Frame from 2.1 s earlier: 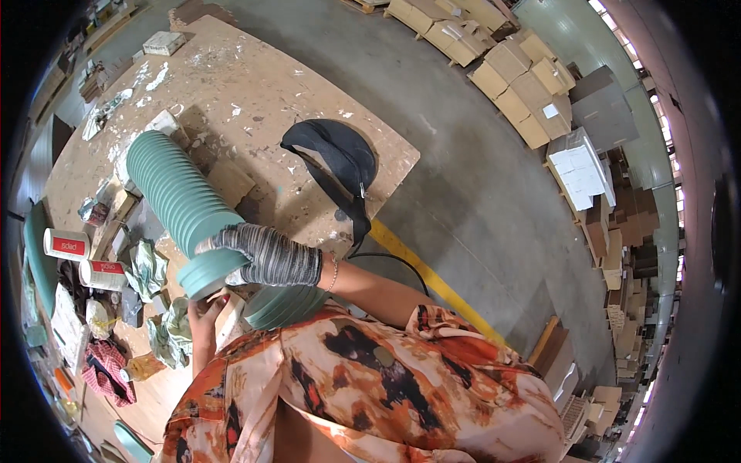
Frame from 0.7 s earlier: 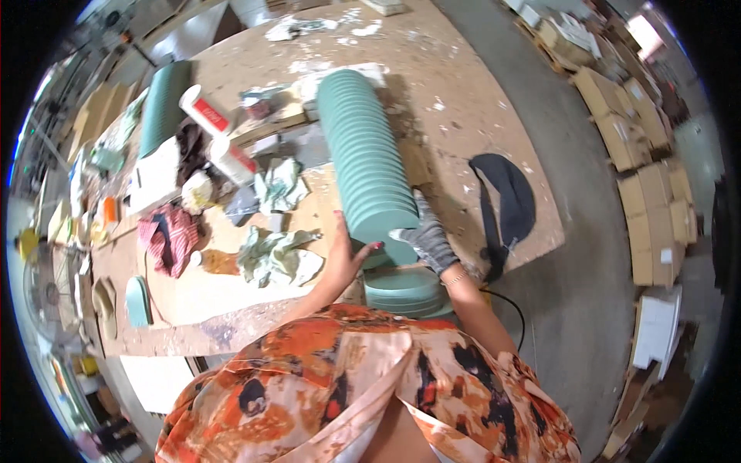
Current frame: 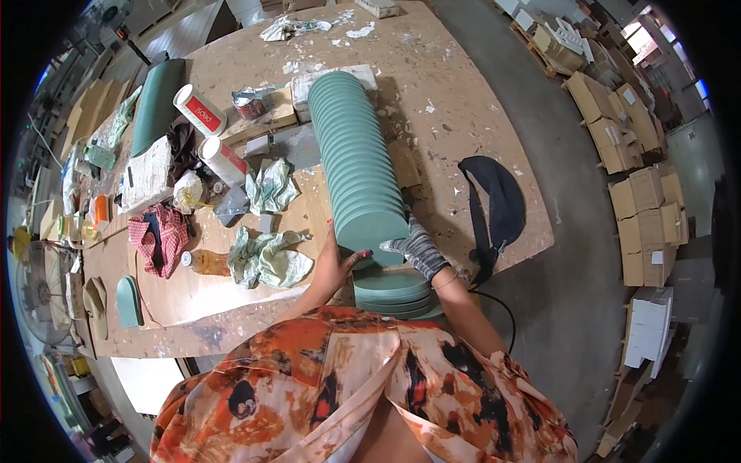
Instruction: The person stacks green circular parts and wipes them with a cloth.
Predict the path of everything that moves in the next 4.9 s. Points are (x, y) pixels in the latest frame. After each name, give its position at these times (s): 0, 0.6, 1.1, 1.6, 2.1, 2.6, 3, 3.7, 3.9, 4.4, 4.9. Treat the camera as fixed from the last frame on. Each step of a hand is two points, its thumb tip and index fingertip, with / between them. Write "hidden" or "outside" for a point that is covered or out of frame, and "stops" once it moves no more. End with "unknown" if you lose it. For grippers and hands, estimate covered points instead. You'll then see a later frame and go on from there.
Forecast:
thick bunch of green rounded plates: (395, 291) (395, 291) (386, 281) (380, 292) (369, 304) (392, 243) (390, 264) (372, 273) (372, 273) (367, 272) (367, 270)
left hand: (364, 255)/(331, 221) (328, 245)/(306, 209) (354, 266)/(370, 251) (354, 254)/(375, 254) (351, 249)/(372, 249) (342, 242)/(359, 223) (350, 291)/(347, 249) (360, 288)/(340, 243) (362, 289)/(336, 241) unknown
right hand: (380, 248)/(404, 205) (409, 320)/(404, 264) (382, 300)/(403, 242) (389, 308)/(391, 267) (406, 317)/(411, 271) (440, 274)/(431, 253) (399, 300)/(433, 255) (387, 288)/(392, 254) (385, 291)/(401, 238) (379, 290)/(395, 245) (382, 284)/(394, 244)

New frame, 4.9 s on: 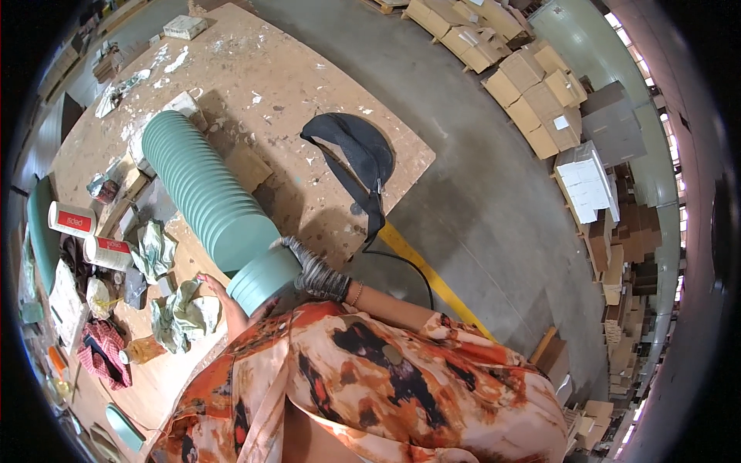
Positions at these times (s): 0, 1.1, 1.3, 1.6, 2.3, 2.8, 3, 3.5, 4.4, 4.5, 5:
thick bunch of green rounded plates: (264, 279) (277, 264) (278, 263) (269, 259) (265, 266) stops
small gray-green scraper: (166, 286) (166, 286) (166, 286) (166, 286) (166, 286) (166, 286) (166, 286) (166, 286) (170, 288) (170, 287) (151, 268)
right hand: (283, 285)/(271, 243) (290, 256)/(288, 218) (288, 256)/(284, 215) (253, 225)/(257, 186) (220, 239)/(221, 190) (220, 232)/(221, 184) (224, 233)/(223, 186) (227, 218)/(228, 184) (160, 280)/(159, 280) (159, 278)/(157, 279) (154, 259)/(153, 269)

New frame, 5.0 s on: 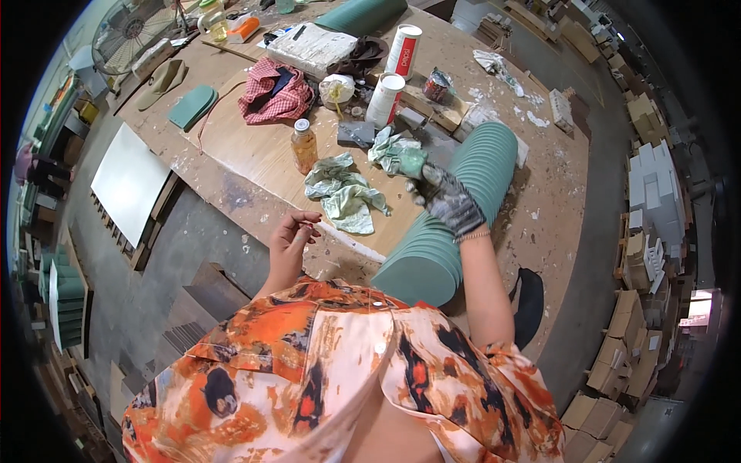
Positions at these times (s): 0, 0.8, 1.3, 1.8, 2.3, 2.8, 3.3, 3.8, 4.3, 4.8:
small gray-green scraper: (412, 164) (367, 174) (380, 16) (434, 26) (423, 25) (412, 24) (400, 23) (406, 37) (408, 42) (416, 42)
white and red Pepsi paper cup: (403, 52) (403, 52) (403, 52) (401, 61) (377, 33) (373, 56) (375, 65) (381, 73) (383, 78) (391, 77)
narrow putty knife: hidden (441, 68) (447, 77) (443, 76) (458, 59) (397, 58) (409, 60) (410, 63) (420, 62) (432, 65)
left hand: (307, 224)/(315, 216) (369, 193)/(357, 174) (376, 35)/(371, 20) (428, 36)/(424, 25) outside (393, 26)/(386, 14) (396, 34)/(390, 22) (403, 44)/(392, 32) (406, 47)/(394, 35) (404, 46)/(400, 38)
right hand: (426, 169)/(409, 165) (400, 168)/(395, 151) (455, 83)/(455, 77) (449, 78)/(452, 73) (454, 66)/(454, 61) (394, 61)/(397, 52) (412, 56)/(415, 52) (418, 64)/(416, 62) (434, 66)/(431, 62) (437, 70)/(438, 70)

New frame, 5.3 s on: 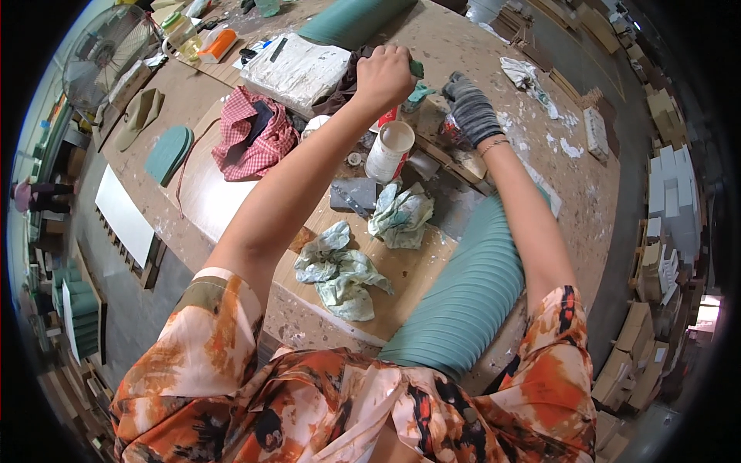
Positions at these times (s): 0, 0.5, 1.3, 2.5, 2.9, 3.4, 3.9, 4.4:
narrow putty knife: (432, 91) (455, 77) (439, 78) (449, 86) (442, 88) (456, 89) (435, 84) (445, 86)
right hand: (449, 95)/(445, 90) (470, 95)/(468, 92) (449, 95)/(445, 95) (463, 110)/(466, 106) (461, 114)/(463, 111) (464, 108)/(467, 109) (445, 99)/(445, 100) (448, 105)/(448, 103)

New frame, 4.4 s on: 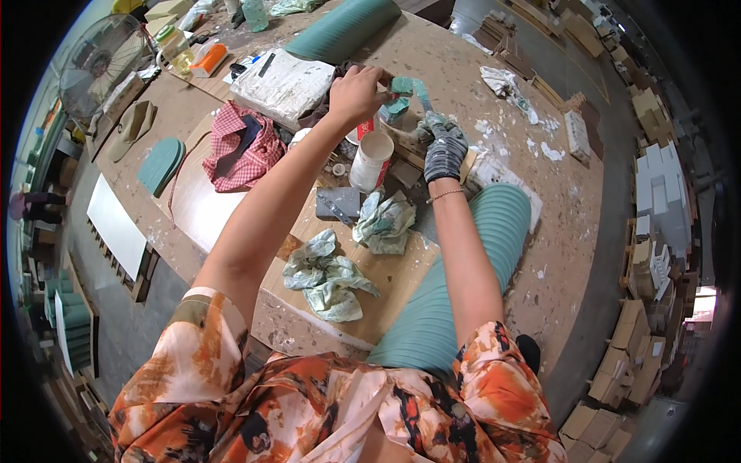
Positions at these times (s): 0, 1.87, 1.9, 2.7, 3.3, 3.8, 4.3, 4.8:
small gray-green scraper: (402, 86) (399, 85) (399, 85) (395, 85) (423, 54) (447, 61) (429, 69) (487, 130)
white and red Pepsi paper cup: (361, 127) (361, 127) (360, 127) (361, 130) (387, 96) (403, 92) (392, 100) (391, 88)
left hand: (389, 97)/(384, 80) (388, 98)/(384, 81) (387, 98)/(383, 82) (382, 94)/(375, 80) (410, 58)/(399, 43) (438, 65)/(435, 52) (424, 75)/(417, 62) (478, 151)/(481, 122)
right hand: (426, 115)/(426, 114) (416, 110)/(415, 110) (418, 110)/(418, 109) (401, 106)/(403, 100) (471, 268)/(476, 249) (468, 274)/(474, 258) (474, 276)/(477, 261) (509, 297)/(508, 279)

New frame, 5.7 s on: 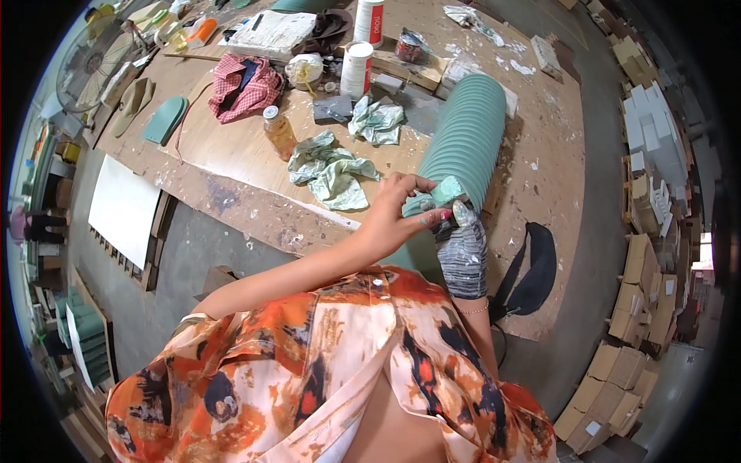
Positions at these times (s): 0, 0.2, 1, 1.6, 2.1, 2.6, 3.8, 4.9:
small gray-green scraper: (448, 191) (459, 192) (453, 161) (448, 136) (434, 185) (469, 183) (392, 245) (421, 239)
left hand: (439, 218)/(431, 187) (416, 235)/(419, 197) (267, 240)/(266, 226) (288, 220)/(288, 204) (319, 197)/(323, 180) (329, 209)/(333, 193) (393, 255)/(400, 205) (402, 260)/(399, 204)
right hand: (456, 207)/(444, 196) (462, 215)/(460, 203) (354, 122)/(371, 111) (453, 145)/(449, 137) (431, 198)/(437, 185) (474, 195)/(467, 187) (389, 255)/(397, 238) (413, 247)/(429, 233)

